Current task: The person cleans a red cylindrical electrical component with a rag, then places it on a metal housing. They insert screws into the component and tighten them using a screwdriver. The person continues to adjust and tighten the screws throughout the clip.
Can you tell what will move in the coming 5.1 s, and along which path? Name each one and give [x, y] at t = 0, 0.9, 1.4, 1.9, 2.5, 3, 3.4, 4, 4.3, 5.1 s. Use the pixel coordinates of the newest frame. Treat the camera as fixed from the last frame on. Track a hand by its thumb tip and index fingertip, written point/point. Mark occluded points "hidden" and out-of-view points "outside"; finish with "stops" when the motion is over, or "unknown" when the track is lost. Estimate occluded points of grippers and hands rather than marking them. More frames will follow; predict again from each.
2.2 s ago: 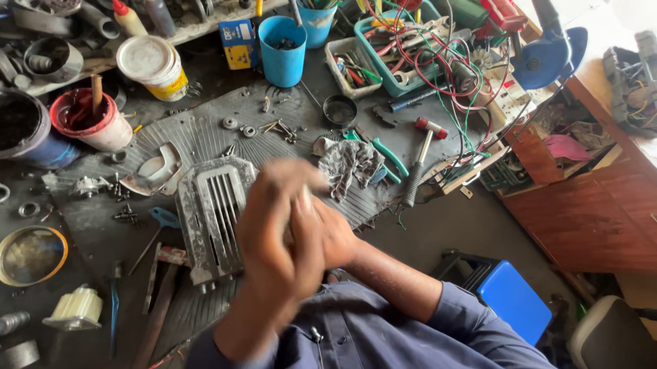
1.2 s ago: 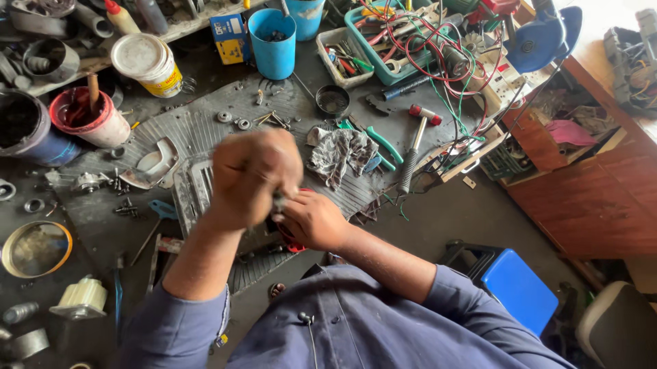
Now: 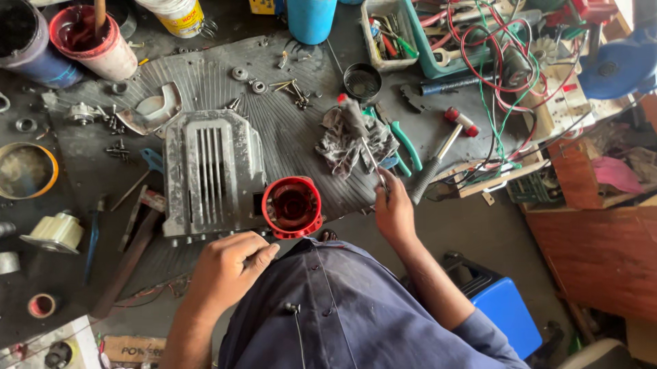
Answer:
red cylindrical motor housing: [292, 206] [292, 206] [292, 206] [334, 199] [357, 213] [385, 204] [368, 207] [387, 201] [397, 192] [329, 176]
grey metal gear housing: [212, 174] [212, 174] [212, 174] [212, 174] [236, 173] [241, 170] [259, 148] [264, 164] [256, 151] [256, 151]
long screwdriver with red-capped handle: [361, 138] [371, 108] stops
left hand: [274, 248]/[263, 251] [317, 230]/[313, 230] [314, 220]/[307, 200] [214, 228]/[201, 211] [271, 247]/[275, 220] [296, 219]/[291, 222] [276, 155]/[263, 180] [305, 218]/[288, 229] [268, 240]/[258, 211] [301, 244]/[261, 152]
right hand: [381, 189]/[382, 171] [373, 150]/[376, 127] [355, 218]/[358, 169] [313, 237]/[344, 167] [316, 241]/[350, 192] [382, 221]/[409, 170] [389, 217]/[394, 161] [379, 220]/[376, 169] [369, 193]/[385, 158] [334, 265]/[367, 167]

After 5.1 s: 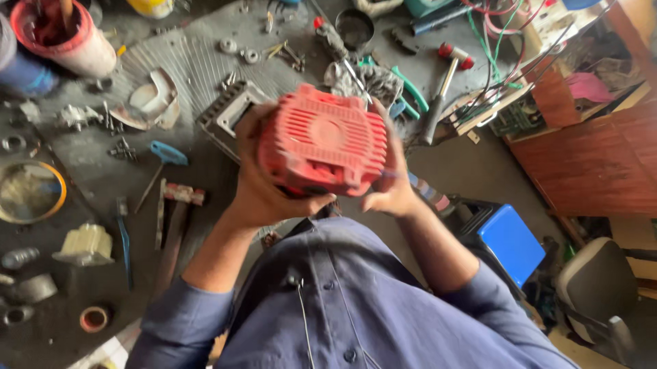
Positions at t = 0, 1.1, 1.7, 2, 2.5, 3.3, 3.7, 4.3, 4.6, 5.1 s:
red cylindrical motor housing: [323, 141] [309, 152] [324, 151] [340, 150] [336, 153] [329, 164] [323, 166] [308, 144] stops
red-faced mallet with black grip: [443, 89] [443, 89] [443, 89] [443, 89] [443, 89] [443, 89] [443, 89] [443, 89] [450, 72] [456, 61]
left hand: [328, 196]/[270, 107] [286, 144]/[263, 89] [326, 212]/[280, 122] [339, 206]/[286, 125] [353, 205]/[309, 134] [423, 82]/[393, 44] [445, 54]/[421, 23] [336, 105]/[328, 86] [342, 166]/[281, 129] [262, 182]/[225, 162]
right hand: [368, 207]/[373, 108] [303, 203]/[350, 130] [354, 151]/[317, 98] [354, 143]/[318, 93] [361, 140]/[321, 96] [341, 190]/[322, 123] [343, 192]/[324, 124] [427, 97]/[447, 83] [425, 122]/[437, 127] [450, 85]/[447, 96]

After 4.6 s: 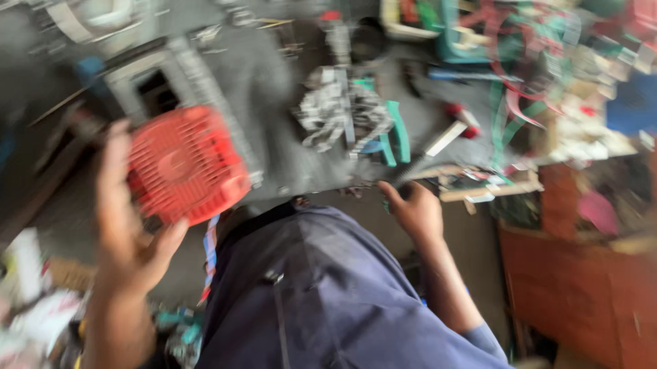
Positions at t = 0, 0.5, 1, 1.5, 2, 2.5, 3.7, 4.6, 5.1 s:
red cylindrical motor housing: [188, 166] [188, 166] [188, 166] [177, 171] [181, 173] [180, 175] [169, 179] [132, 193] [116, 185]
red-faced mallet with black grip: [439, 147] [450, 139] [378, 191] stops
small sledgehammer with wooden handle: [56, 169] [56, 169] [73, 153] [62, 198] outside outside [20, 151] outside [5, 216]
left hand: [188, 216]/[119, 139] [102, 186]/[71, 142] [68, 182]/[41, 161] [22, 235]/[32, 203] outside outside outside outside outside
right hand: [384, 188]/[397, 198] [432, 161]/[426, 169] [374, 161]/[404, 135] [129, 248]/[182, 145] [136, 237]/[205, 157] [155, 236]/[206, 155] [150, 242]/[218, 155] [138, 258]/[201, 168] [134, 256]/[197, 156]

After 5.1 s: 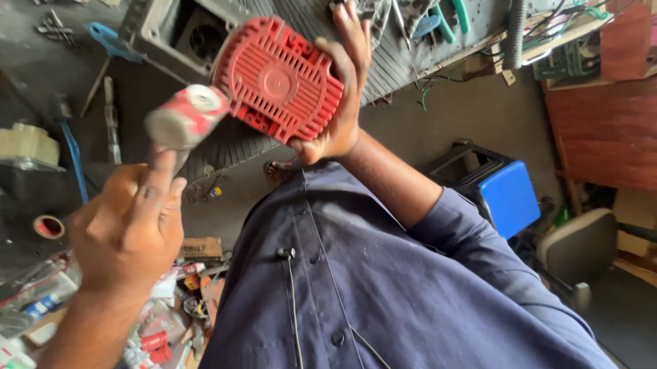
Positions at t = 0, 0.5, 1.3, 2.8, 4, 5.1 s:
red cylindrical motor housing: [279, 81] [274, 81] [280, 75] [284, 59] stops
grey metal gear housing: [190, 36] [171, 45] [182, 17] [200, 15] stops
small sledgehammer with wooden handle: [172, 154] [163, 182] [158, 148] stops
left hand: [177, 183]/[166, 149] [158, 196]/[142, 175] [172, 138]/[150, 121] [312, 12]/outside [226, 84]/[173, 42] [216, 98]/[211, 85]
right hand: [301, 150]/[323, 41] [292, 147]/[328, 45] [320, 139]/[338, 65] outside [280, 3]/outside [384, 54]/[380, 18]

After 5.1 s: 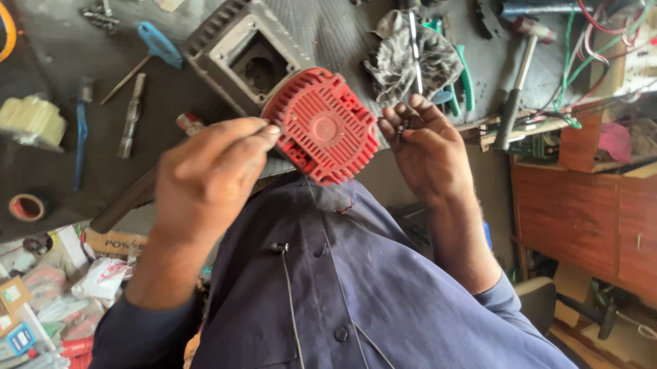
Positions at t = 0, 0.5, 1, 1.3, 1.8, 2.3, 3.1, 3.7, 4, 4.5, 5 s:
socket-head bolt: hidden hidden [371, 163] [324, 187] [331, 177] [333, 170] [335, 163] [328, 161] [336, 158] [333, 163] [324, 170]
socket-head bolt: [402, 125] [410, 127] [429, 136] [429, 106] [405, 111] [378, 116] [386, 106] [378, 116] stops
socket-head bolt: hidden hidden hidden hidden hidden hidden hidden hidden hidden [339, 42] [322, 43]
left hand: [262, 142]/[265, 133] [278, 142]/[278, 131] [356, 168]/[358, 139] [327, 188]/[320, 181] [335, 184]/[337, 181] [341, 174]/[342, 176] [344, 169]/[336, 168] [333, 164]/[323, 162] [337, 161]/[334, 155] [344, 162]/[332, 154] [273, 165]/[249, 153]
right hand: [409, 130]/[412, 101] [409, 135]/[420, 119] [413, 150]/[426, 124] [427, 109]/[426, 86] [420, 107]/[418, 100] [389, 123]/[397, 110] [400, 116]/[391, 108] [388, 99]/[399, 84] [382, 49]/[365, 42] [344, 38]/[344, 22] [335, 44]/[333, 39]

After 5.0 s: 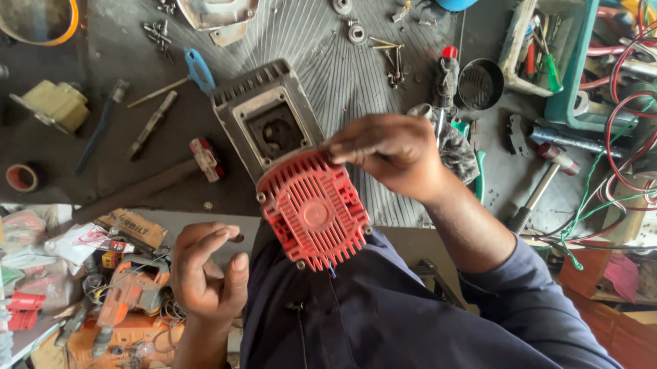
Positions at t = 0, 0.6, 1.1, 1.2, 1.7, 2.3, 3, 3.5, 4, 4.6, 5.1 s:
red cylindrical motor housing: [313, 210] [313, 210] [305, 215] [305, 218] [298, 233] [306, 227] [321, 232] [323, 230] [329, 238] [319, 230] [314, 226]
blue T-handle hex key: [189, 79] [189, 79] [189, 79] [189, 79] [177, 84] [2, 48] [298, 144] [302, 183] [328, 257] [337, 213] [360, 204]
socket-head bolt: [328, 154] [325, 153] [323, 168] [322, 171] [322, 171] [322, 171] hidden hidden hidden hidden hidden
left hand: [243, 251]/[223, 233] [211, 220]/[206, 210] [158, 190]/[160, 184] [143, 148]/[138, 135] [164, 111]/[169, 74] [133, 107]/[31, 6] [340, 183]/[335, 167] [352, 195]/[345, 180] [376, 246]/[350, 190] [384, 257]/[402, 144] [375, 206]/[431, 213]
right hand: [341, 157]/[338, 157] [355, 168]/[338, 167] [344, 181]/[328, 175] [343, 177]/[327, 169] [363, 246]/[339, 156] [337, 219]/[333, 169] [354, 216]/[341, 174] [358, 216]/[341, 173] [359, 225]/[340, 176] [356, 215]/[341, 173] [354, 209]/[342, 167]

